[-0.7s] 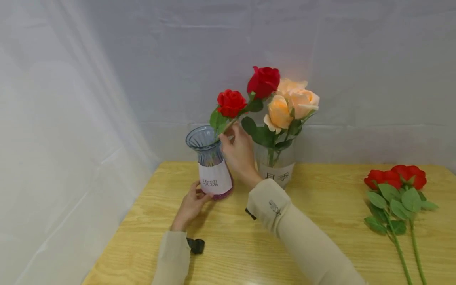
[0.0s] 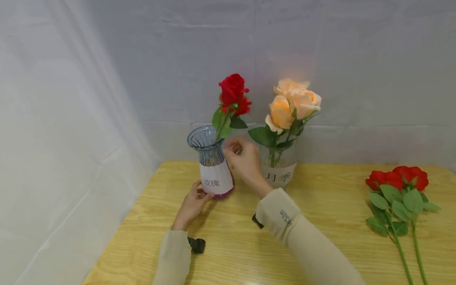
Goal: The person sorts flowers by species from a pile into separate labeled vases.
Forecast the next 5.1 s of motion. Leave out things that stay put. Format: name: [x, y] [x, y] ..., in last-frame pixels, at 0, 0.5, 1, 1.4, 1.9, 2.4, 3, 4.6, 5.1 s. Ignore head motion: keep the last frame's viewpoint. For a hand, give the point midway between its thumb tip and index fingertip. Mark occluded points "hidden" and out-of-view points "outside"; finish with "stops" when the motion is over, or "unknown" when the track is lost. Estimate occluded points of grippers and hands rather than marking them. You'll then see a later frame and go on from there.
small red rose: [229, 101] [206, 124] stops
right hand: [220, 147] [218, 148] [247, 163] [263, 171] [283, 176] [306, 182] [341, 192] unknown

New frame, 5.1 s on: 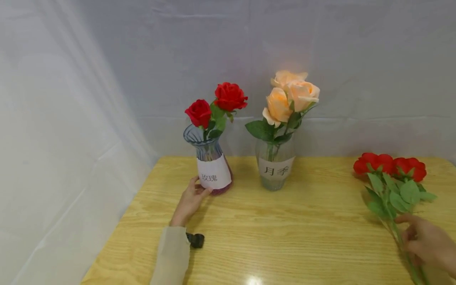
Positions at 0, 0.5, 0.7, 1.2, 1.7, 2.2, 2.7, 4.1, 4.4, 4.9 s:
wide open red rose: [380, 190] [386, 174] [385, 171] [385, 163] [386, 152] [396, 144] [399, 132] [390, 127] [390, 126] [379, 124]
right hand: [388, 230] [383, 214] [380, 209] [370, 200] [364, 190] [357, 181] [351, 168] [327, 153] [319, 151] [302, 143]

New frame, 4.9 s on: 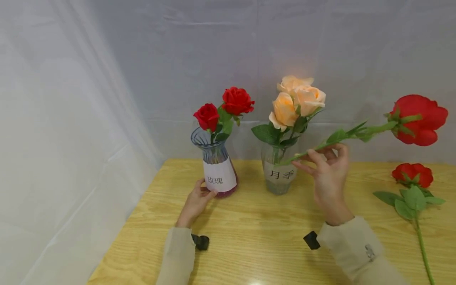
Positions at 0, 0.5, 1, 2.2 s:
wide open red rose: [385, 128] [372, 125] [352, 116] hidden
right hand: [307, 146] [291, 139] [270, 128] unknown

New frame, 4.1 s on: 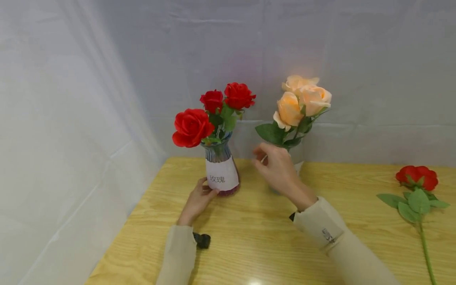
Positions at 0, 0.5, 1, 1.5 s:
right hand: [246, 157] [268, 169] [296, 175] [328, 185]

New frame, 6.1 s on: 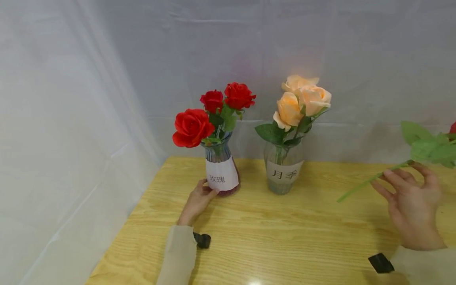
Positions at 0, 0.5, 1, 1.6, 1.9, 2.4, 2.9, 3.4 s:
long-stemmed leafy red rose: [436, 148] [429, 140] [420, 133] [407, 125] [401, 120] [384, 117] [362, 108] [324, 81]
right hand: [388, 165] [395, 153] [361, 143] [338, 135] [325, 129] [302, 118] [278, 114] [251, 112]

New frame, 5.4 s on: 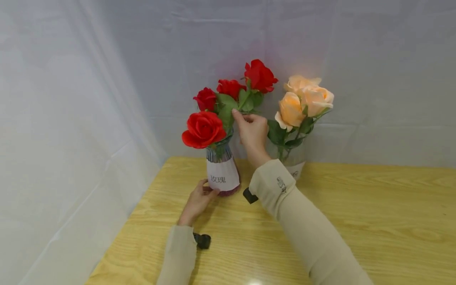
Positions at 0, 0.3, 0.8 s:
long-stemmed leafy red rose: [250, 91] [249, 90] [242, 97]

